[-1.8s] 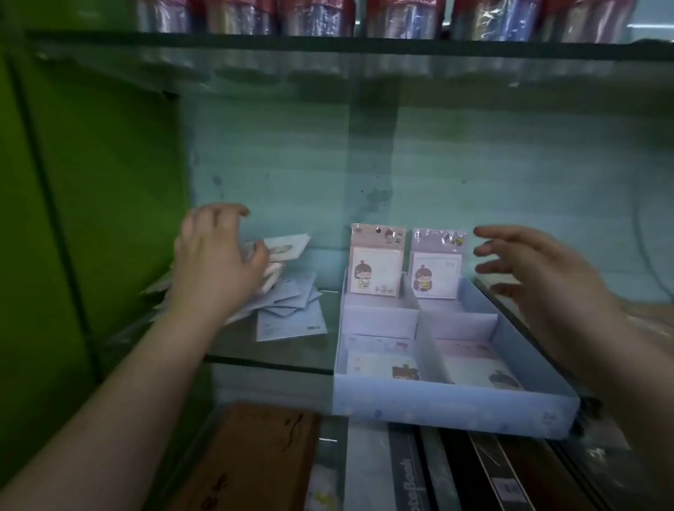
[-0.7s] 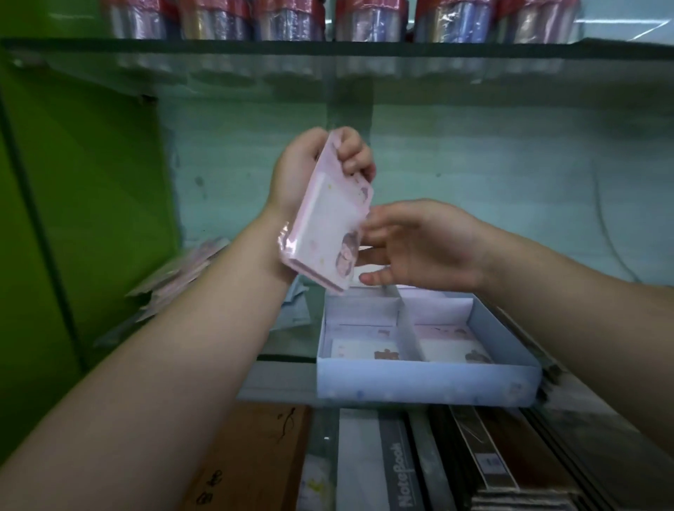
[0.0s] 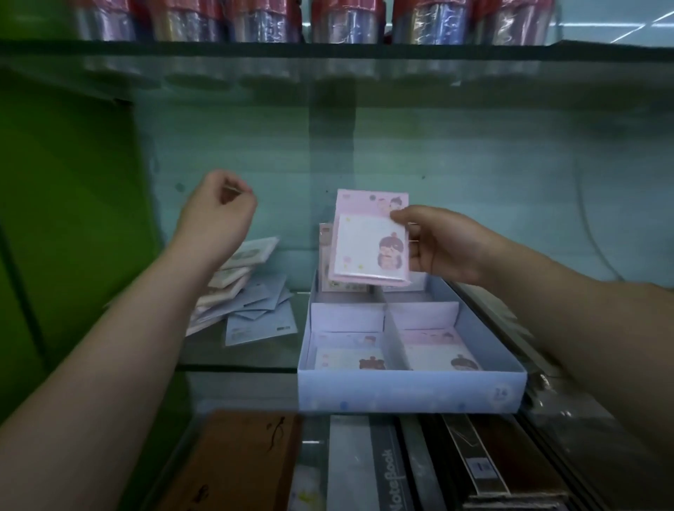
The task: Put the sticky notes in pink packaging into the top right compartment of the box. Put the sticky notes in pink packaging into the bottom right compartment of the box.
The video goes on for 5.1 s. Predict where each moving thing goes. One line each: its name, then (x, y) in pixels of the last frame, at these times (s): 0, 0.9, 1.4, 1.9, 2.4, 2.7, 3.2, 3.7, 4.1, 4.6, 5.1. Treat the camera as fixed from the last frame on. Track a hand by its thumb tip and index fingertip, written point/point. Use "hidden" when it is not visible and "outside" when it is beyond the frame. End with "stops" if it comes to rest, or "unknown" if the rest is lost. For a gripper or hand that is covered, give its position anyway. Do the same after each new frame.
pink sticky note pack: (370, 238) (427, 286) (440, 348) (440, 352) (440, 352) (440, 352) (440, 352) hidden hidden hidden hidden
pink sticky note pack: hidden hidden hidden (174, 275) (356, 210) (379, 236) (423, 272) (430, 322) (439, 350) stops
pink sticky note pack: hidden hidden hidden hidden hidden hidden (145, 329) (145, 329) (153, 321) (162, 313) (135, 295)
left hand: (249, 193)/(253, 189) (207, 270)/(200, 257) (210, 238)/(213, 232) (202, 230)/(198, 225) (336, 172)/(336, 163) (365, 198)/(364, 187) (362, 206)/(359, 191) (291, 270)/(298, 269) (220, 250)/(206, 231) (211, 342)/(176, 270) (141, 270)/(141, 279)
right hand: (389, 218)/(381, 224) (428, 255)/(432, 249) (434, 330)/(435, 304) (405, 263)/(396, 252) (396, 222)/(385, 222) (397, 223)/(388, 230) (420, 235)/(422, 235) (420, 277)/(444, 273) (415, 320)/(416, 296) (398, 289)/(406, 285) (400, 288)/(407, 288)

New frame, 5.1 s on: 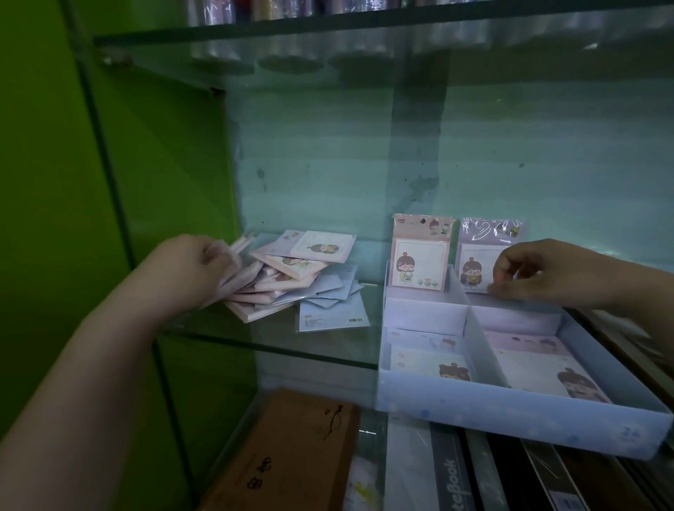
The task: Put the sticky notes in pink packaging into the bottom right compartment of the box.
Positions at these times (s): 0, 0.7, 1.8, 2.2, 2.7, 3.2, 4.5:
pink sticky note pack: (223, 274) (276, 238) (540, 308) (545, 346) (557, 350) (546, 363) (551, 372)
pink sticky note pack: hidden hidden hidden hidden hidden (244, 258) (546, 273)
left hand: (228, 251)/(227, 259) (258, 198)/(263, 208) (466, 215)/(456, 206) (377, 238)/(375, 240) (270, 255)/(239, 235) (254, 258)/(246, 257) (459, 253)/(457, 230)
right hand: (488, 290)/(498, 291) (481, 278)/(501, 287) (520, 255)/(487, 237) (506, 287)/(507, 291) (491, 305)/(525, 296) (498, 328)/(529, 312) (520, 237)/(528, 240)

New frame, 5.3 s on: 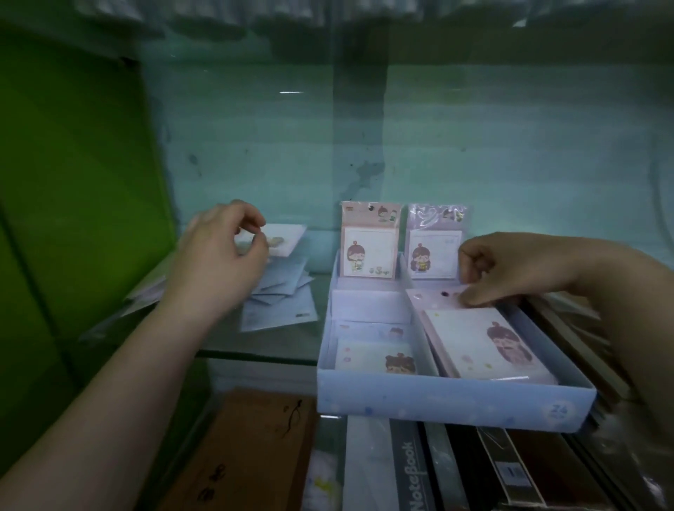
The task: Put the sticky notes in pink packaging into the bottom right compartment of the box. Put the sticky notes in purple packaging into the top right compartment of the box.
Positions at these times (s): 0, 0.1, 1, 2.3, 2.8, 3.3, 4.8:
pink sticky note pack: (479, 337) (479, 339) (494, 353) (494, 353) (494, 353) (494, 353) hidden
pink sticky note pack: hidden hidden (206, 179) (472, 263) (509, 333) (505, 333) (505, 338)
purple sticky note pack: (278, 239) (278, 239) (278, 239) (278, 239) (278, 239) (304, 259) (457, 223)
left hand: (257, 232)/(263, 220) (221, 234)/(217, 216) (182, 170)/(206, 192) (392, 240)/(389, 245) (254, 220)/(249, 217) (285, 235)/(274, 239) (302, 208)/(306, 203)
right hand: (461, 303)/(472, 289) (460, 310)/(464, 288) (458, 258)/(445, 257) (469, 226)/(456, 213) (452, 294)/(473, 278) (448, 309)/(450, 287) (476, 216)/(475, 218)

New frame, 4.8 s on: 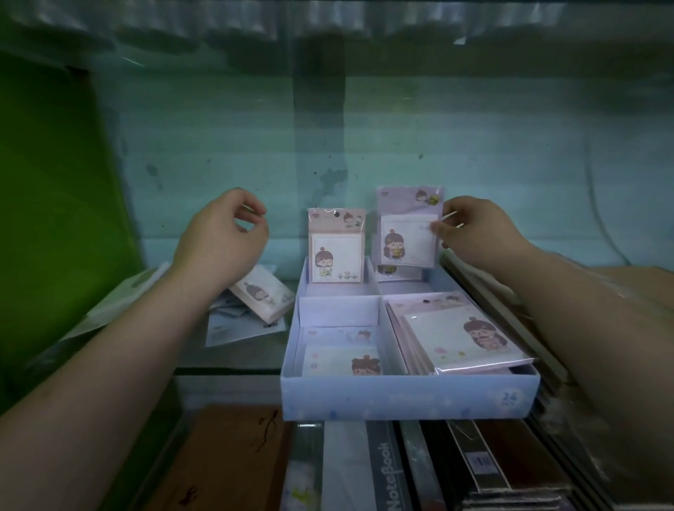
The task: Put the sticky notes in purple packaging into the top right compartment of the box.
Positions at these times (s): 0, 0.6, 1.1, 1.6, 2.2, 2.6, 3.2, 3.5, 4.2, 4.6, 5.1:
purple sticky note pack: (409, 227) (400, 246) (390, 261) stops
peach-pink sticky note pack: (261, 293) (258, 288) (277, 215) (353, 244) (344, 246) (334, 243) (331, 249) (327, 247) (326, 253) stops
purple sticky note pack: hidden hidden hidden hidden hidden hidden (219, 258) (216, 235) (328, 215) (354, 204) (405, 202)
left hand: (263, 217)/(266, 211) (256, 273)/(227, 250) (247, 179)/(255, 171) (331, 209)/(336, 203) (262, 235)/(254, 235) (233, 265)/(212, 239) (228, 250)/(231, 246) (216, 224)/(215, 218) (329, 240)/(333, 237) (303, 254)/(314, 249) (280, 259)/(292, 255)
right hand: (432, 219)/(432, 220) (427, 252)/(432, 245) (398, 227)/(393, 234) (376, 239)/(373, 233) (372, 233)/(364, 233) (368, 229)/(363, 230) (364, 236)/(376, 251) (336, 255)/(336, 247) (337, 207)/(326, 213) (379, 233)/(362, 212) (426, 208)/(412, 197)

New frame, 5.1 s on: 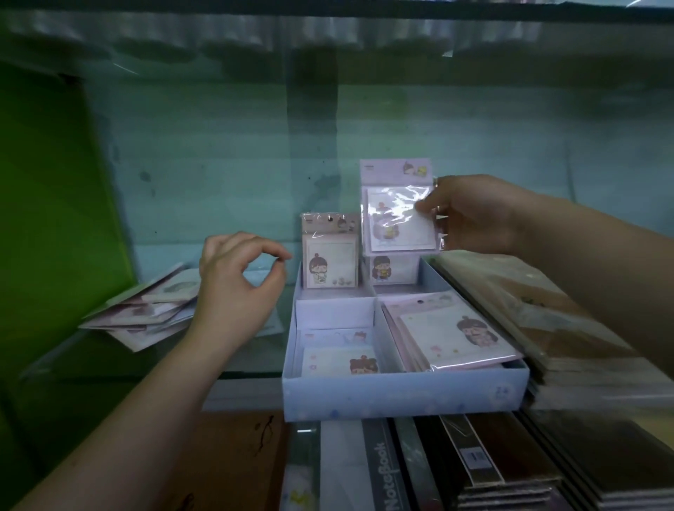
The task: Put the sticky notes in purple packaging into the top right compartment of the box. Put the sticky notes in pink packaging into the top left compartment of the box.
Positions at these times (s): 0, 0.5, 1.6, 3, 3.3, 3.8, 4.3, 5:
purple sticky note pack: (399, 206) (398, 243) (381, 274) stops
peach-pink sticky note pack: (177, 288) hidden (217, 281) (309, 241) (322, 231) (343, 264) (395, 206) (334, 231)
left hand: (277, 263)/(288, 260) (208, 257)/(210, 247) (226, 276)/(218, 264) (305, 264)/(323, 263) (256, 272)/(273, 254) (234, 277)/(254, 271) (185, 274)/(185, 260) (196, 299)/(179, 290)
right hand: (417, 211)/(404, 201) (416, 236)/(408, 220) (441, 293)/(449, 295) (333, 219)/(324, 227) (351, 213)/(340, 215) (367, 242)/(353, 231) (421, 198)/(417, 173) (357, 208)/(349, 201)

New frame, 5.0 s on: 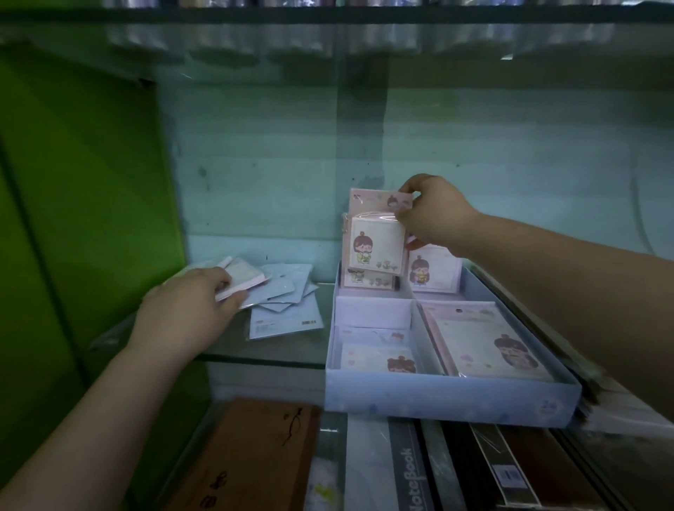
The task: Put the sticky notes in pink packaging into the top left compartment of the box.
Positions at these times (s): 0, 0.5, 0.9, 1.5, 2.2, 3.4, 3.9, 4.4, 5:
peach-pink sticky note pack: (378, 232) (371, 255) (369, 255) (370, 255) (370, 255) (370, 255) (370, 255) (370, 255) hidden
purple sticky note pack: (236, 277) (233, 279) (231, 278) (247, 271) (322, 277) (442, 236) (429, 256) (433, 267) (433, 267)
purple sticky note pack: hidden hidden hidden hidden hidden (240, 277) (243, 280) (278, 275) (354, 242)
left hand: (245, 288)/(229, 279) (243, 296)/(246, 270) (243, 288)/(212, 268) (237, 274)/(260, 266) (312, 271)/(301, 277) (265, 289)/(239, 270) (248, 282)/(243, 270) (243, 297)/(274, 277) (296, 273)/(315, 248)
right hand: (401, 210)/(394, 203) (398, 229)/(393, 222) (395, 253)/(372, 237) (354, 249)/(353, 246) (339, 255)/(323, 247) (463, 211)/(459, 207) (449, 230)/(447, 227) (434, 241)/(440, 217) (381, 232)/(371, 218)

